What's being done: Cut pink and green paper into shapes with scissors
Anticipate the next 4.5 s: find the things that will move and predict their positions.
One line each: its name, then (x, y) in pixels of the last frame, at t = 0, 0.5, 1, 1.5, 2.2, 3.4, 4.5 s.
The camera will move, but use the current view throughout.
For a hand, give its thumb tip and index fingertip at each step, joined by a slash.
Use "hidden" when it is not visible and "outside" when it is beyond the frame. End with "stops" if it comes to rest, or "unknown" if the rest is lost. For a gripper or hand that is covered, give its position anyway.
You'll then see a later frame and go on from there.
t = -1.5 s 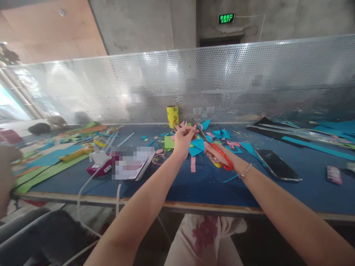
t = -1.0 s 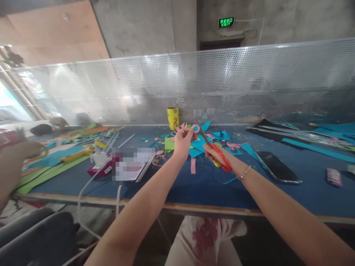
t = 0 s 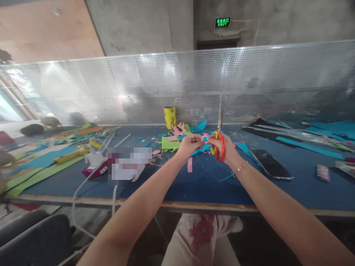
scissors with red and yellow handles: (219, 136) (211, 147) stops
small pink paper ring cutout: (205, 138) (194, 129) stops
left hand: (206, 144)/(204, 140) (193, 133)/(191, 133) stops
right hand: (207, 139)/(210, 138) (201, 145)/(209, 148) (197, 147)/(207, 151) (197, 148)/(207, 152) (197, 147)/(206, 152) (199, 144)/(206, 153) (199, 145)/(204, 154)

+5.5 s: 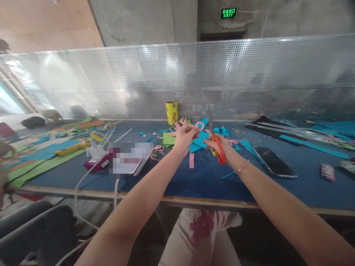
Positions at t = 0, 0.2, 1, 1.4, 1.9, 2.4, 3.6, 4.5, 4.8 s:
scissors with red and yellow handles: (215, 139) (220, 133) (221, 133) (221, 134) (222, 134) (221, 134) (223, 132) (211, 142) (211, 143)
small pink paper ring cutout: (200, 126) (206, 131) (207, 132) (208, 133) (207, 132) (206, 131) (207, 133) (197, 123) (198, 123)
left hand: (200, 128)/(195, 130) (207, 133)/(201, 135) (208, 134)/(202, 136) (207, 135)/(202, 137) (207, 135)/(203, 137) (206, 132)/(201, 134) (209, 137)/(206, 137) (197, 127)/(196, 128) (198, 127)/(197, 128)
right hand: (202, 140)/(208, 143) (206, 136)/(210, 136) (207, 137)/(213, 137) (207, 138)/(212, 137) (210, 137)/(215, 134) (207, 136)/(213, 135) (208, 134)/(214, 134) (199, 145)/(207, 149) (200, 142)/(206, 149)

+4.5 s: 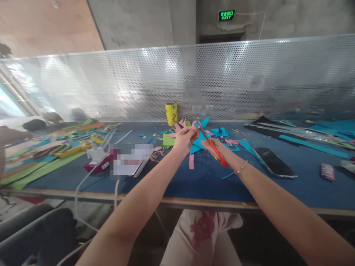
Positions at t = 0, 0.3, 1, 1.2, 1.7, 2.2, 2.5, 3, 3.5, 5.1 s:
right hand: (199, 146)/(207, 150) (199, 143)/(206, 150) (200, 140)/(206, 150) (201, 140)/(206, 151) (200, 139)/(206, 151) (200, 140)/(206, 149) (200, 142)/(205, 149) (200, 142)/(206, 151) (203, 138)/(205, 149) unknown

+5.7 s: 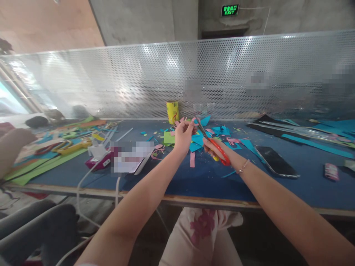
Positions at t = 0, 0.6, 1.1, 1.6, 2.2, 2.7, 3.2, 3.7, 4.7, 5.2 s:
left hand: (193, 122)/(193, 126) (201, 128)/(198, 128) (198, 127)/(195, 128) (199, 128)/(196, 129) (199, 126)/(195, 128) (198, 126)/(193, 128) (198, 125)/(193, 128) (197, 123)/(195, 126) (198, 126)/(194, 127) (198, 127)/(194, 127)

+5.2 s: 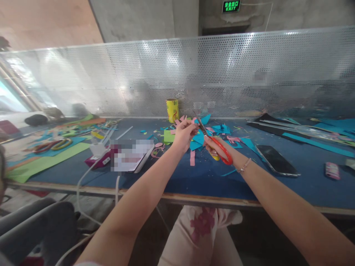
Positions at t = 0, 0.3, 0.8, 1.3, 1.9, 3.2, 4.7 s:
scissors with red and yellow handles: (212, 140) (212, 140) (213, 141) (212, 140) (213, 140) (219, 133) (225, 129)
small pink paper ring cutout: (196, 120) (196, 120) (195, 121) (195, 121) (197, 121) (203, 124) (208, 129)
left hand: (199, 125)/(194, 126) (198, 125)/(194, 126) (198, 125)/(195, 125) (198, 126)/(195, 125) (197, 124)/(194, 124) (201, 126)/(199, 127) (209, 131)/(205, 134)
right hand: (202, 136)/(206, 146) (203, 137)/(208, 147) (202, 138)/(207, 147) (202, 138)/(208, 147) (201, 140)/(208, 147) (205, 135)/(211, 136) (210, 133)/(216, 131)

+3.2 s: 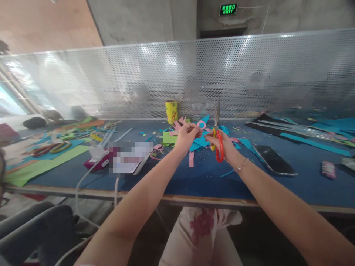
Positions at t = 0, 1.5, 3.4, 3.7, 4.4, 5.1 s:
scissors with red and yellow handles: (217, 134) (223, 130) (214, 142) (210, 142) stops
small pink paper ring cutout: (201, 125) (206, 130) (192, 123) (193, 123) stops
left hand: (200, 128)/(198, 129) (208, 132)/(203, 135) (195, 125)/(192, 127) (196, 125)/(194, 128) (198, 126)/(195, 129) (199, 126)/(194, 130)
right hand: (204, 136)/(209, 137) (209, 134)/(214, 132) (203, 140)/(211, 144) (200, 142)/(208, 146) stops

